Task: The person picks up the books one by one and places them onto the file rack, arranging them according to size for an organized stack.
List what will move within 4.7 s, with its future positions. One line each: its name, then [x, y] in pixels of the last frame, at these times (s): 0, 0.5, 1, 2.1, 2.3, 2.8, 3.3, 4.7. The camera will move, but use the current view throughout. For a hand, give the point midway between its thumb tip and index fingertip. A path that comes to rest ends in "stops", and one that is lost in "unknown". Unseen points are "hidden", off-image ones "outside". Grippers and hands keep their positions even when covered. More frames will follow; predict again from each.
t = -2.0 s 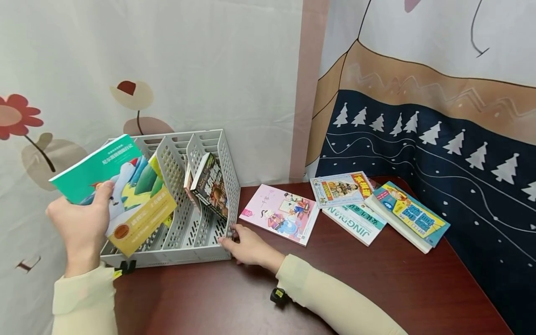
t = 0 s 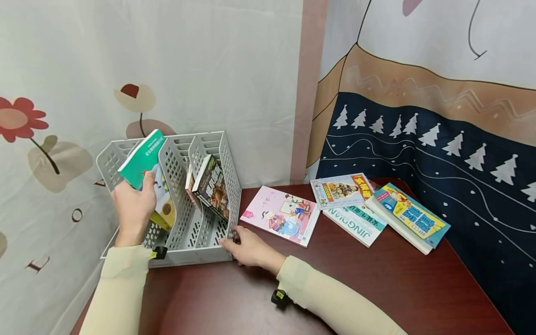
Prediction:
green and yellow illustrated book: [151, 177] [158, 188] [159, 189] [150, 189] stops
left hand: [139, 174] [153, 185] [150, 178] [249, 192] [257, 187] [259, 190] [256, 198] [252, 190]
right hand: [218, 234] [218, 234] [219, 234] [256, 221] [273, 210] [302, 206] stops

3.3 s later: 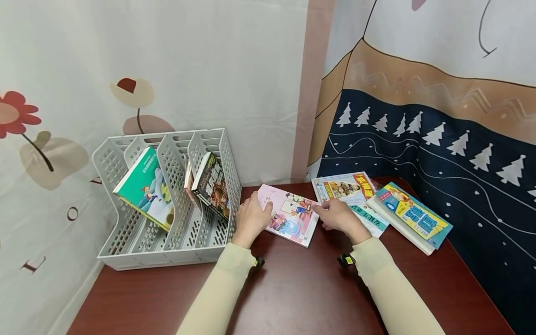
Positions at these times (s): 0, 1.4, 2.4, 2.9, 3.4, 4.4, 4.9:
pink illustrated book: [285, 214] [287, 211] [291, 195] [286, 199] [286, 213] [287, 215] [283, 197]
left hand: [256, 197] [253, 189] [246, 179] [241, 182] [249, 187] [242, 177] [245, 169]
right hand: [310, 208] [307, 208] [313, 181] [308, 182] [308, 190] [297, 197] [300, 186]

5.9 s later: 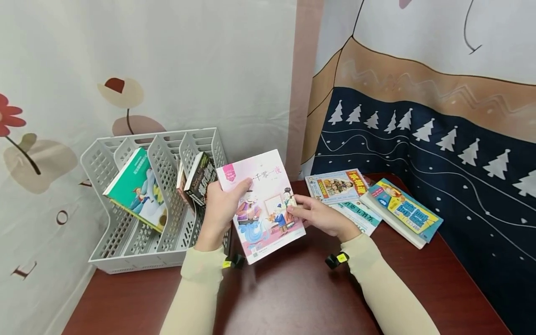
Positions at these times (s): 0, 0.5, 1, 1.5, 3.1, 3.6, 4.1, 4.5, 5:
pink illustrated book: [261, 205] [234, 208] [189, 206] [163, 211] hidden hidden [90, 187] [106, 184] hidden
left hand: [242, 180] [214, 182] [167, 184] [135, 192] unknown
right hand: [278, 204] [263, 221] [236, 224] [218, 223] [214, 225] stops

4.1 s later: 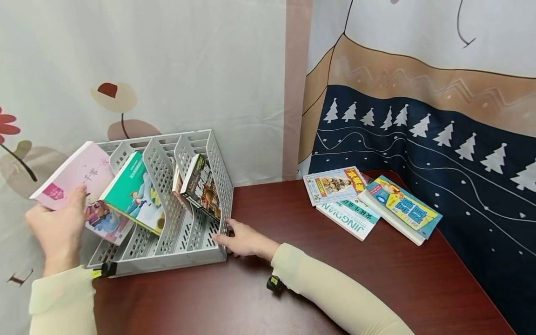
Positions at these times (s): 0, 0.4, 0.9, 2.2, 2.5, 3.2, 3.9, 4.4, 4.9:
pink illustrated book: [86, 193] [102, 189] hidden [105, 196] [105, 195] [98, 201] stops
left hand: [67, 184] [89, 184] unknown
right hand: [211, 228] [211, 228] [211, 228] [211, 228] [211, 229] [237, 228] [295, 209] [354, 185] [422, 195]

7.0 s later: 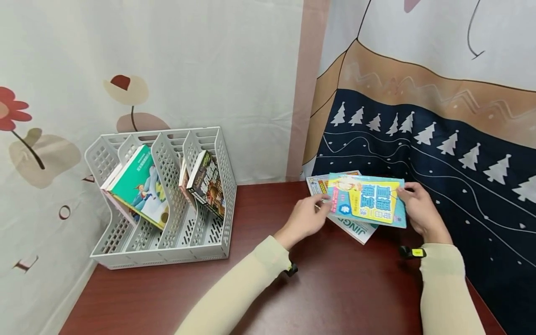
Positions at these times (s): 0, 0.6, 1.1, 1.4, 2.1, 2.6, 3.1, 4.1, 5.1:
blue and yellow book: [366, 200] [320, 201] [294, 199] [293, 198] [299, 225] [292, 202] [285, 190] [290, 192] [278, 208]
left hand: [324, 201] [274, 182] [257, 185] [256, 186] [284, 212] [274, 194] [267, 186] [269, 190] [260, 185]
right hand: [393, 187] [340, 178] [313, 181] [312, 182] [307, 187] [303, 182] [290, 190] [296, 186] [284, 197]

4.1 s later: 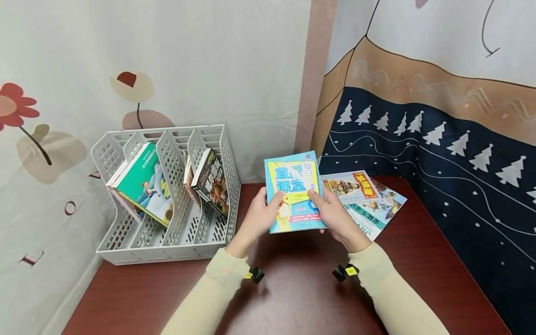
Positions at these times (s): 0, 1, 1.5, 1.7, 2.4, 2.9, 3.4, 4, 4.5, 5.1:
blue and yellow book: [295, 192] [282, 208] [280, 211] [278, 211] [270, 212] [240, 215] [198, 209] [163, 210] [146, 205] [136, 193]
left hand: [273, 190] [264, 184] [264, 189] [263, 191] [255, 192] [224, 195] [178, 191] [143, 193] [122, 189] [116, 180]
right hand: [301, 185] [288, 196] [284, 203] [283, 205] [282, 213] [267, 227] [243, 232] [219, 225] stops

